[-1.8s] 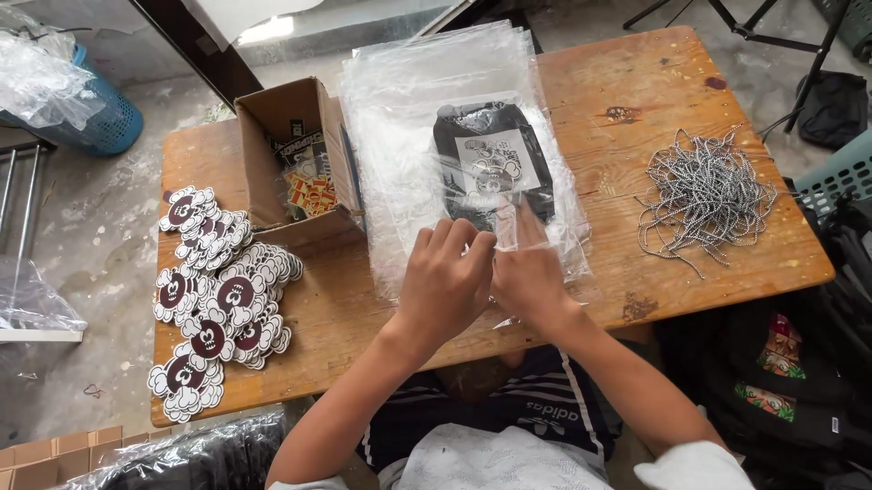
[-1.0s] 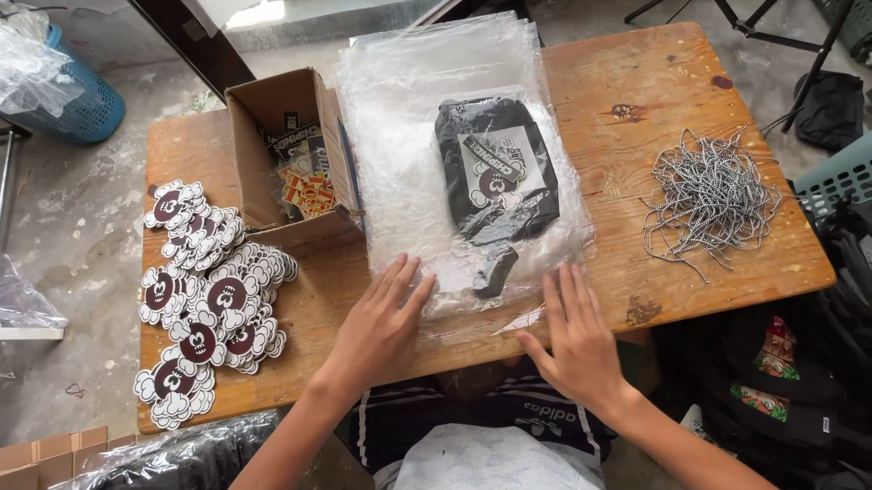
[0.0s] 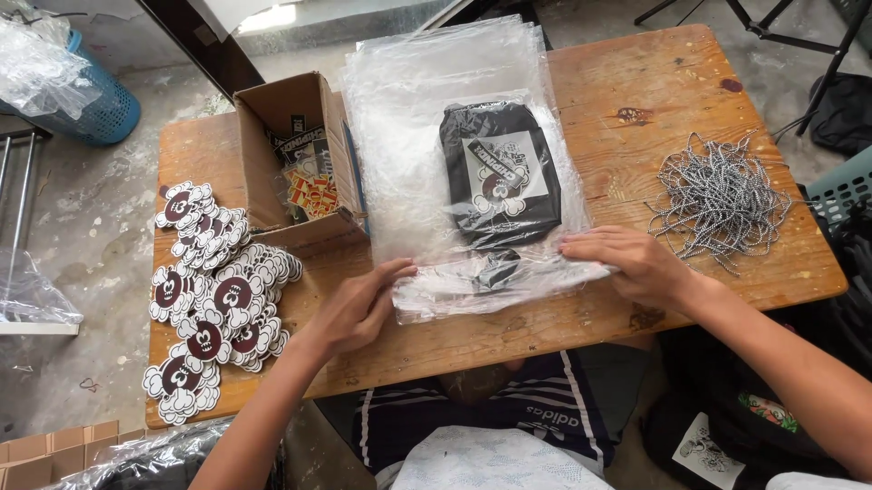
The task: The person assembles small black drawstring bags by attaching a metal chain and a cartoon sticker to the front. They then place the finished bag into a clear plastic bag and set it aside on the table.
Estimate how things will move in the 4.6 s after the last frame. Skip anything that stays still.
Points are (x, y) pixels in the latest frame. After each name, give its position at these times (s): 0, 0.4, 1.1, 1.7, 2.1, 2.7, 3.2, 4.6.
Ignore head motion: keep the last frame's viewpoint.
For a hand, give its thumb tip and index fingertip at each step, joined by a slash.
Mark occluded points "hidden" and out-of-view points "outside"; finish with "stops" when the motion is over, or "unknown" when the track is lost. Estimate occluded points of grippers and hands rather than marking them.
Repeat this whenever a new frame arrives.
black pouch with white cartoon patch: (500, 174) (500, 174) (500, 174) (500, 174) (500, 174) (504, 185) (329, 345) outside
clear plastic bag: (470, 170) (463, 156) (465, 149) (466, 150) (466, 150) (467, 146) (354, 265) outside
left hand: (387, 297)/(413, 260) (397, 269)/(398, 274) (385, 225)/(392, 229) (430, 240)/(422, 209) (454, 255)/(489, 214) (435, 212)/(451, 198) (260, 362)/(233, 321) outside
right hand: (595, 256)/(562, 249) (586, 219)/(559, 226) (577, 173)/(568, 210) (560, 177)/(562, 210) (559, 161)/(573, 173) (545, 153)/(565, 129) (469, 269)/(439, 245) outside

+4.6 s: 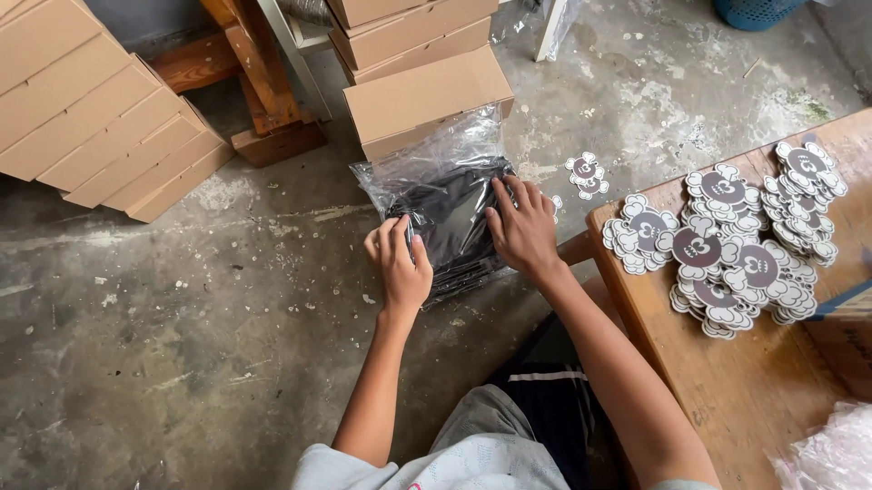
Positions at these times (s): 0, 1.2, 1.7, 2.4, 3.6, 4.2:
black pouch with white cartoon patch: (452, 218) (723, 385) hidden hidden hidden hidden
clear plastic bag: (439, 191) (730, 374) hidden hidden hidden hidden
left hand: (414, 237)/(408, 219) outside outside outside outside outside
right hand: (489, 209)/(495, 180) outside outside outside outside outside

